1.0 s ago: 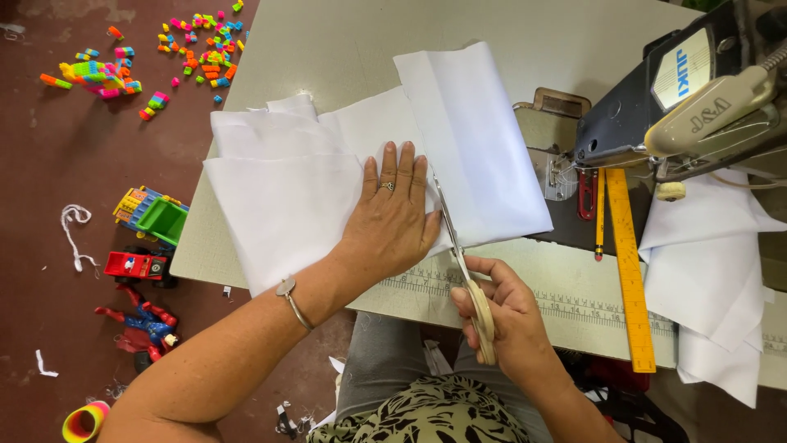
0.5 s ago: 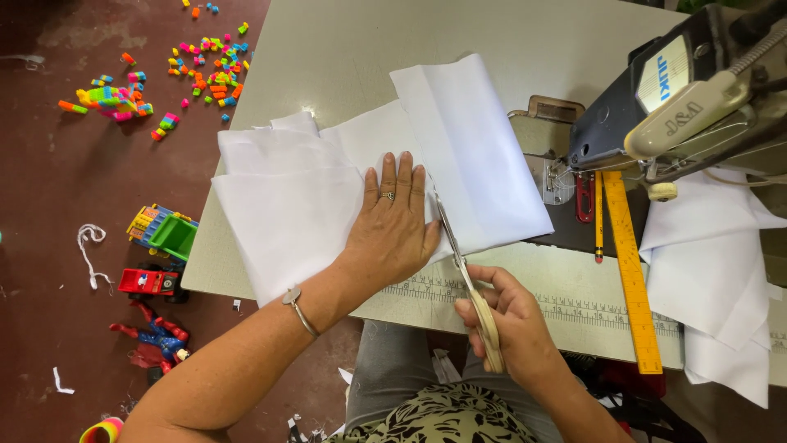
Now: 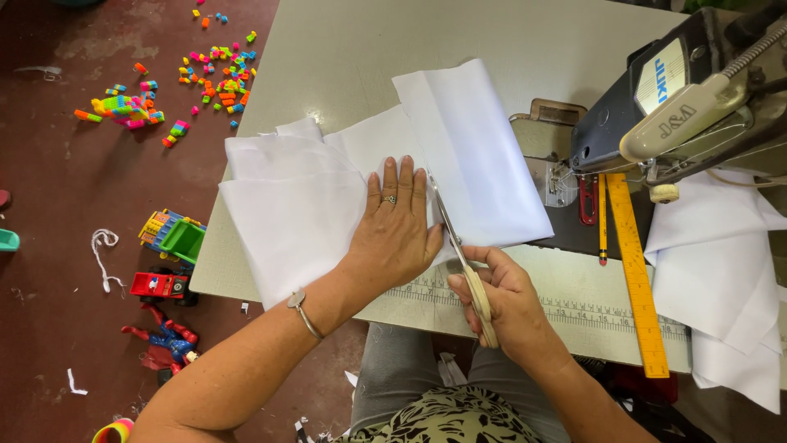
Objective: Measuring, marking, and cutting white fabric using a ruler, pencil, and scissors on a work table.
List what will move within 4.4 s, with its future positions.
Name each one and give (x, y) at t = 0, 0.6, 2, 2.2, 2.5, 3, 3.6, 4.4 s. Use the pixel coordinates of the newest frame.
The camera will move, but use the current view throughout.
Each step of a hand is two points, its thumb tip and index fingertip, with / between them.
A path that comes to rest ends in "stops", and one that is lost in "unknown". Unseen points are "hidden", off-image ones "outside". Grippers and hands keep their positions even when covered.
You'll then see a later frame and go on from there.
cream-handled scissors: (465, 263) (458, 242) (450, 215) (446, 207) (448, 213) (446, 189) (449, 190) (440, 173)
right hand: (452, 278)/(455, 257) (448, 254)/(450, 237) (442, 227)/(443, 216) (440, 217)/(440, 208) (436, 230)/(439, 213) (438, 197)/(438, 191) (442, 205)/(442, 192) (433, 189)/(433, 176)

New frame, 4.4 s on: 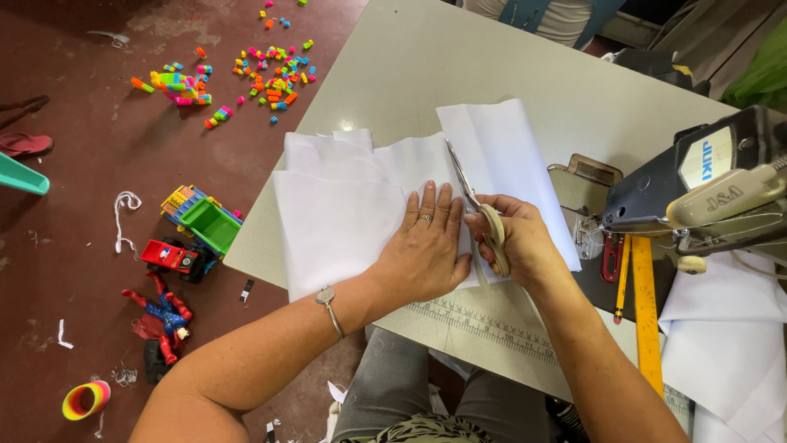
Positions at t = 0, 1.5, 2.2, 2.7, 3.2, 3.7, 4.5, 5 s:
cream-handled scissors: (476, 206) (492, 235) (589, 313) (598, 304) stops
layered white fabric with curved edge: (366, 212) (363, 214) (477, 243) (477, 243) (384, 212) (439, 219) (449, 246) (453, 250)
folded white fabric strip: (508, 175) (508, 175) (656, 346) outside hidden hidden hidden hidden
right hand: (468, 219)/(468, 207) (486, 262)/(492, 227) (579, 359)/(583, 336) outside (651, 383)/(647, 348) (511, 254)/(540, 209) (518, 362)/(515, 326) (523, 364)/(527, 321)

